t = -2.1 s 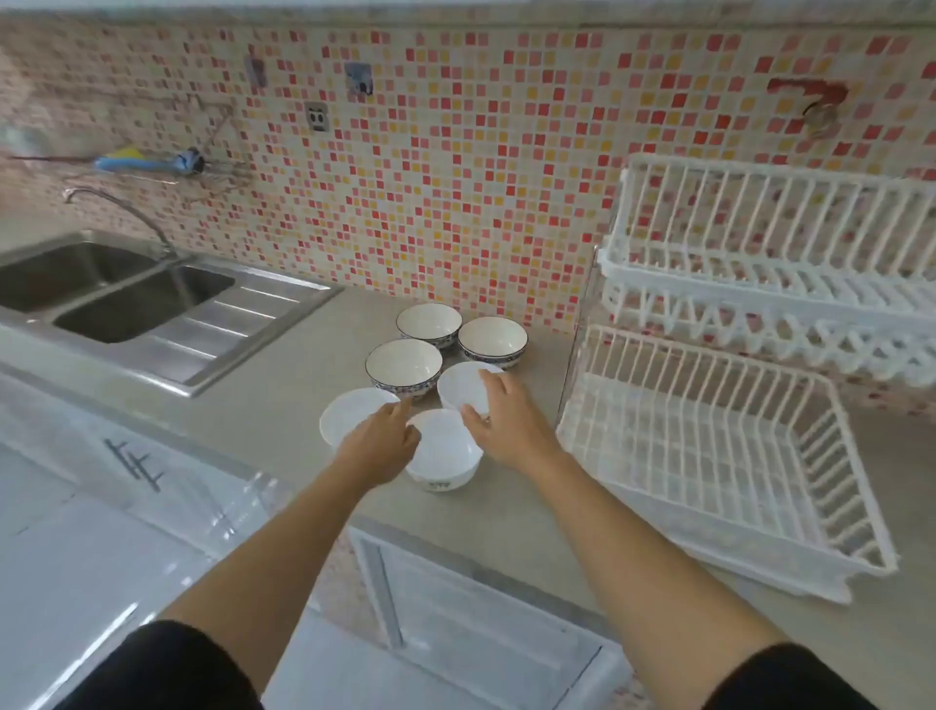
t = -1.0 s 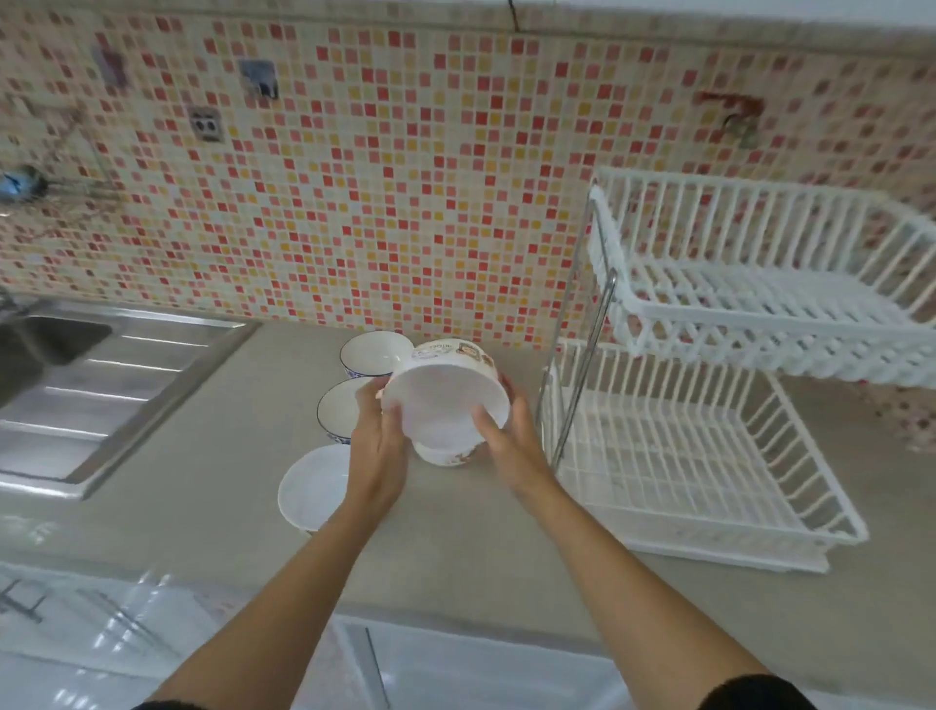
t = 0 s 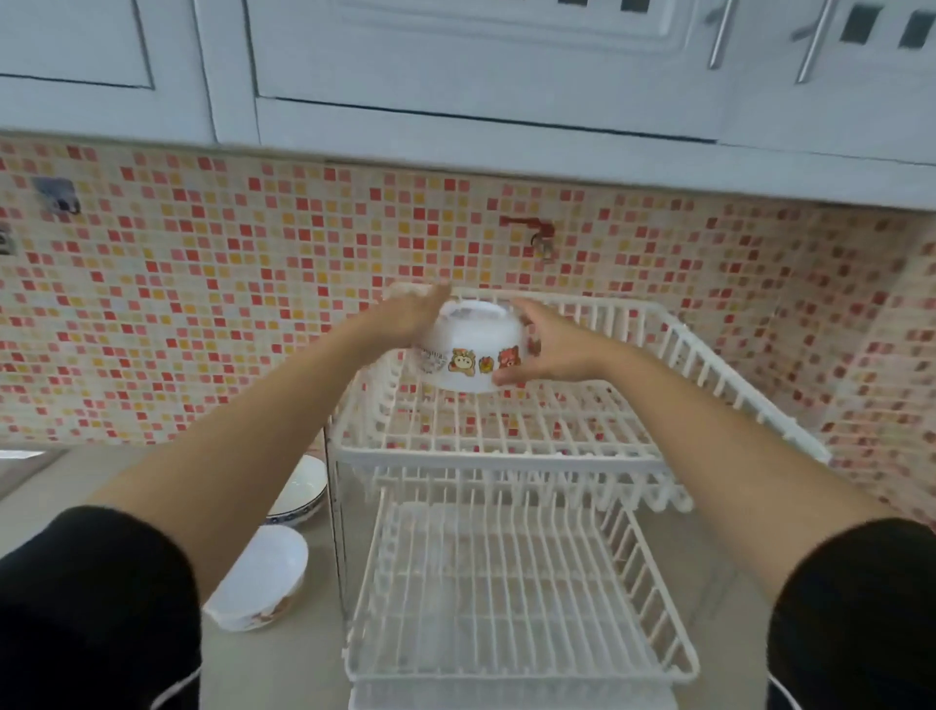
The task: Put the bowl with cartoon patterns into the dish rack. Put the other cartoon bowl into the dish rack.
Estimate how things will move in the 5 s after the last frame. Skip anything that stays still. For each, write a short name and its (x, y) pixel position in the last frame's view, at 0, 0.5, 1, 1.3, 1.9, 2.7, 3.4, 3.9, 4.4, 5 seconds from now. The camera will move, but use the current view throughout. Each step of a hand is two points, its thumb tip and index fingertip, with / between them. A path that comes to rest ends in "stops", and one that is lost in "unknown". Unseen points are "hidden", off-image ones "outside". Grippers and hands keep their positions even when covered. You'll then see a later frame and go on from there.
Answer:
white bowl with cartoon animals: (471, 347) (465, 375) (457, 379) (441, 394) stops
white bowl with cartoon bear and green band: outside outside outside outside outside (52, 695) (97, 404) (448, 256) (475, 344) (469, 367)
left hand: (455, 280)/(438, 310) (469, 326)/(434, 351) (445, 292)/(411, 297) (268, 278)/(259, 298) outside outside outside (328, 233)/(354, 208) (435, 294)/(436, 307) (426, 300)/(410, 294)
right hand: (485, 379)/(498, 302) (487, 409)/(488, 335) (460, 382)/(485, 294) (294, 304)/(325, 257) (90, 624)/(135, 579) (115, 690)/(141, 651) (104, 420)/(179, 399) (413, 300)/(500, 243) (474, 378)/(501, 316) (461, 366)/(494, 318)

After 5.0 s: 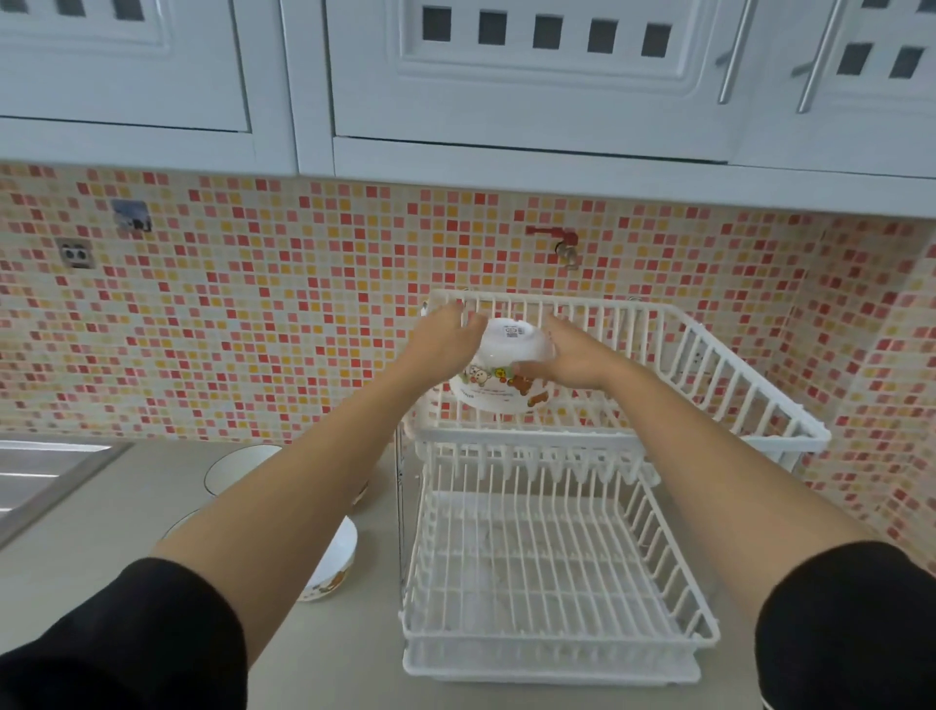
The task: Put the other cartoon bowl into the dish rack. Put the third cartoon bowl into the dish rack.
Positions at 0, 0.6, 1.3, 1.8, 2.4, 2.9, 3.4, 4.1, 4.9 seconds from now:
white bowl with cartoon animals: (332, 559) (332, 559) (332, 559) (315, 556) (281, 570) (240, 430) (443, 301) (503, 361) (506, 363)
left hand: (480, 303)/(462, 298) (217, 407)/(210, 391) (264, 581)/(258, 604) (284, 578)/(283, 581) (208, 591)/(230, 555) (132, 430)/(142, 398) (350, 289)/(365, 274) (486, 321)/(474, 331) (434, 310)/(418, 291)
right hand: (507, 359)/(531, 318) (265, 390)/(299, 340) (346, 528)/(372, 514) (342, 524)/(352, 512) (303, 537)/(326, 573) (213, 446)/(247, 412) (435, 362)/(496, 274) (527, 414)/(538, 324) (494, 359)/(537, 290)

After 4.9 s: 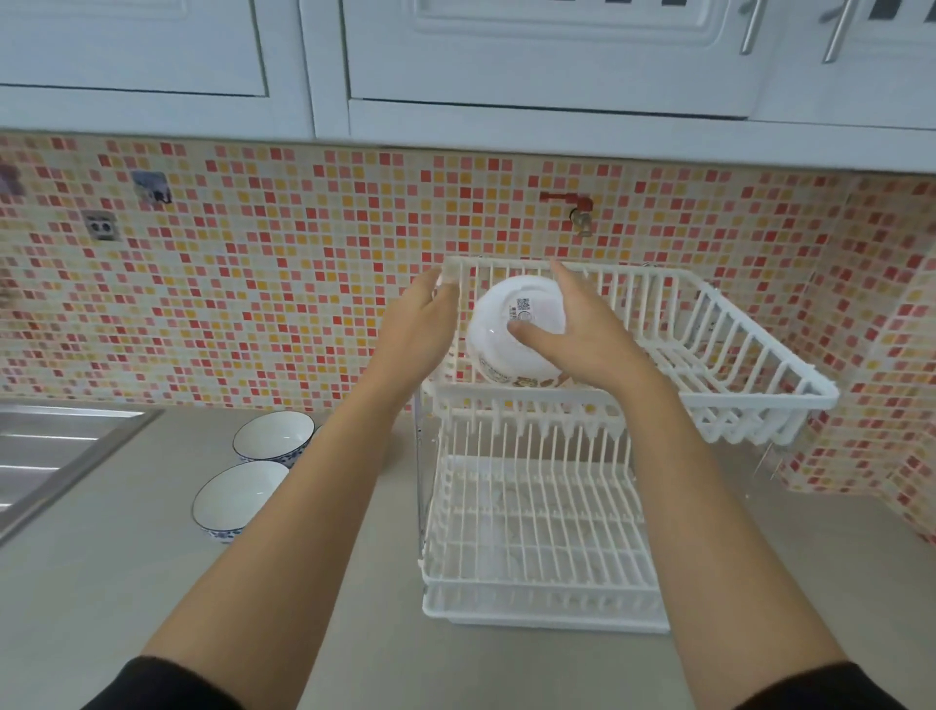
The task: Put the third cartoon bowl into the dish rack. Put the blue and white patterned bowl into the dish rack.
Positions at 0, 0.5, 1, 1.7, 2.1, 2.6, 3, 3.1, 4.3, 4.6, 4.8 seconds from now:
blue and white floral bowl: (237, 499) (237, 499) (237, 499) (254, 501) (248, 494) (209, 477) (240, 333) (276, 295) (672, 341) (657, 349) (649, 344)
left hand: (449, 272)/(433, 256) (238, 385)/(240, 370) (172, 520)/(168, 526) (202, 509)/(193, 507) (174, 517)/(183, 504) (129, 466)/(136, 478) (92, 315)/(133, 346) (151, 273)/(179, 300) (685, 379)/(645, 290) (673, 383)/(633, 298) (659, 366)/(635, 295)
right hand: (507, 320)/(550, 253) (289, 375)/(327, 325) (262, 479)/(302, 447) (287, 489)/(302, 493) (291, 484)/(300, 487) (248, 451)/(268, 459) (312, 296)/(321, 319) (365, 274)/(382, 272) (713, 382)/(668, 301) (697, 387)/(654, 315) (683, 384)/(651, 299)

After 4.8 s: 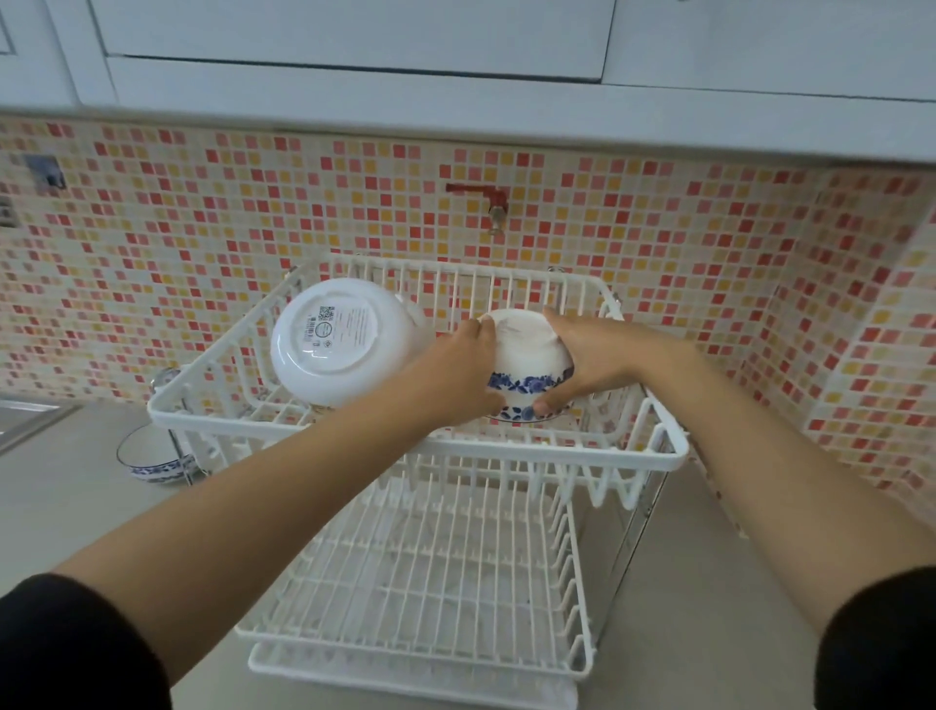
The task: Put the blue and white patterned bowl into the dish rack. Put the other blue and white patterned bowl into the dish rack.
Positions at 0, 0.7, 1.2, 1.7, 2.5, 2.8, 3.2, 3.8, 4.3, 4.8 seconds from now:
blue and white floral bowl: (522, 365) (522, 362) (501, 381) stops
blue and white bowl with dark flower band: (230, 451) (230, 451) (230, 451) (230, 451) (230, 451) (230, 451) (239, 448) (136, 499) outside outside
left hand: (509, 394)/(494, 305) (501, 398)/(490, 314) (418, 311)/(428, 255) outside/(21, 320) (91, 502)/(92, 497) (170, 475)/(160, 491) (209, 466)/(197, 461) (80, 483)/(94, 489) outside outside
right hand: (533, 419)/(530, 310) (525, 412)/(528, 311) (473, 312)/(500, 245) (37, 370)/(107, 300) (174, 486)/(222, 473) (233, 464)/(275, 463) (255, 469)/(276, 472) (166, 520)/(198, 492) outside outside/(76, 48)

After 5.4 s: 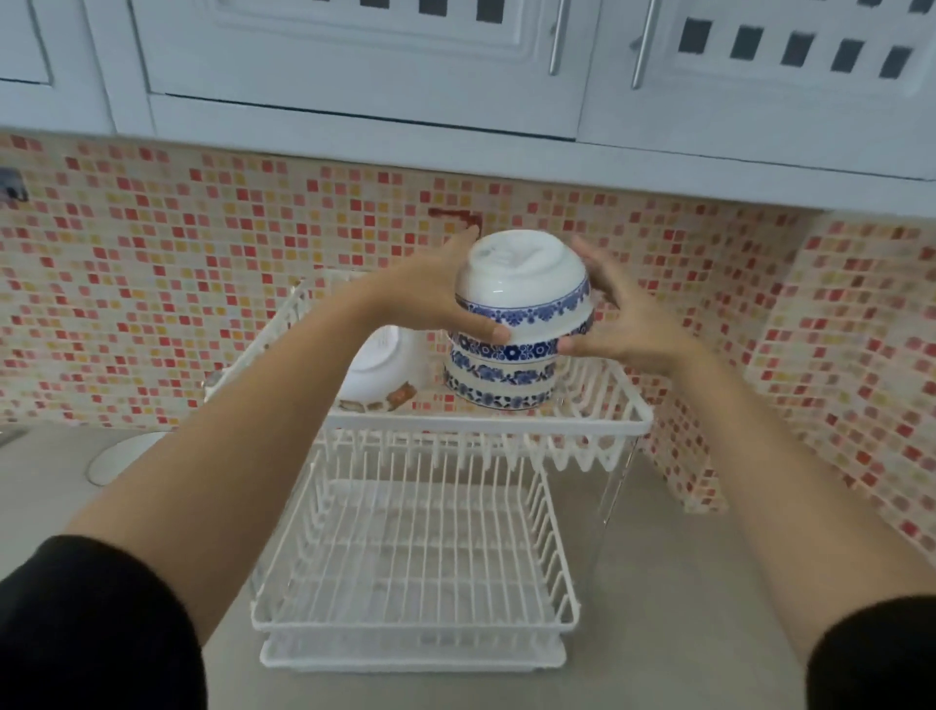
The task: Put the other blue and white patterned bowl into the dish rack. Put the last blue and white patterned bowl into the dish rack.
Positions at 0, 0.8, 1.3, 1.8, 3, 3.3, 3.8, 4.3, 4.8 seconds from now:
blue and white bowl with dark flower band: (522, 293) (512, 343) (508, 346) (484, 354) stops
blue and white floral bowl: (123, 458) (123, 458) (123, 458) (123, 458) (123, 458) (133, 457) (130, 455) (19, 453) outside
left hand: (517, 342)/(500, 249) (513, 372)/(494, 306) (507, 350)/(499, 280) (293, 280)/(307, 254) (40, 465)/(37, 464) (94, 470)/(79, 465) (78, 475)/(69, 455) outside outside
right hand: (546, 350)/(566, 243) (536, 384)/(526, 304) (548, 381)/(532, 313) (331, 286)/(350, 247) (139, 451)/(181, 443) (159, 456)/(197, 457) (160, 477)/(176, 465) (63, 481)/(103, 452) outside

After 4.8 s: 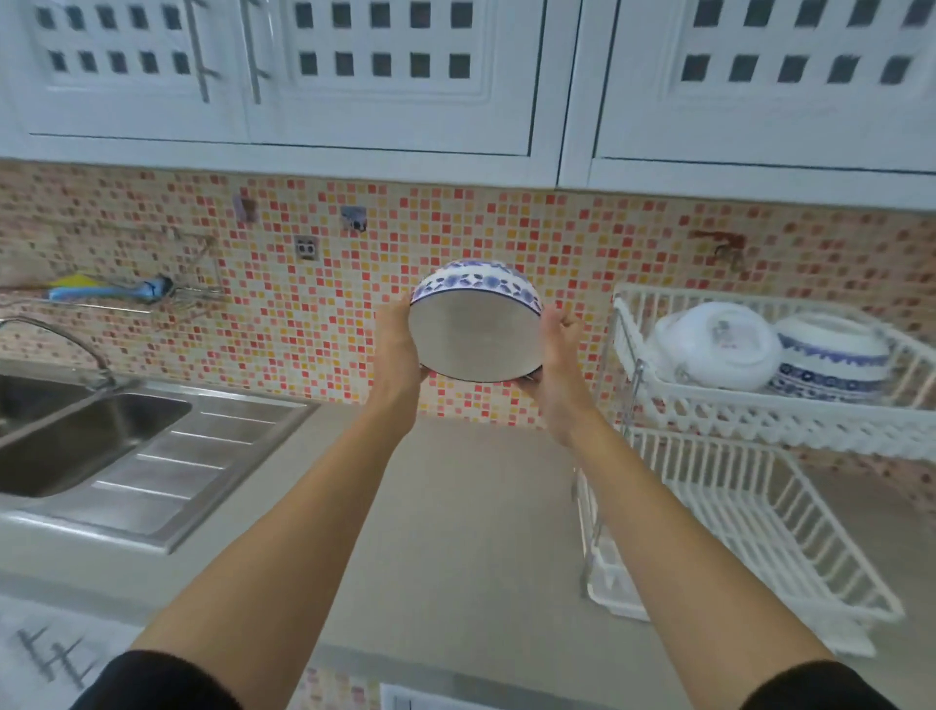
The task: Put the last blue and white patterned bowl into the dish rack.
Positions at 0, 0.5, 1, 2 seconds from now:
blue and white floral bowl: (477, 321) (783, 229) outside (880, 359)
left hand: (417, 297)/(455, 296) (746, 210)/(728, 235) outside/(900, 258) (867, 405)/(836, 307)
right hand: (541, 304)/(536, 314) (873, 263)/(842, 209) outside (897, 416)/(916, 302)

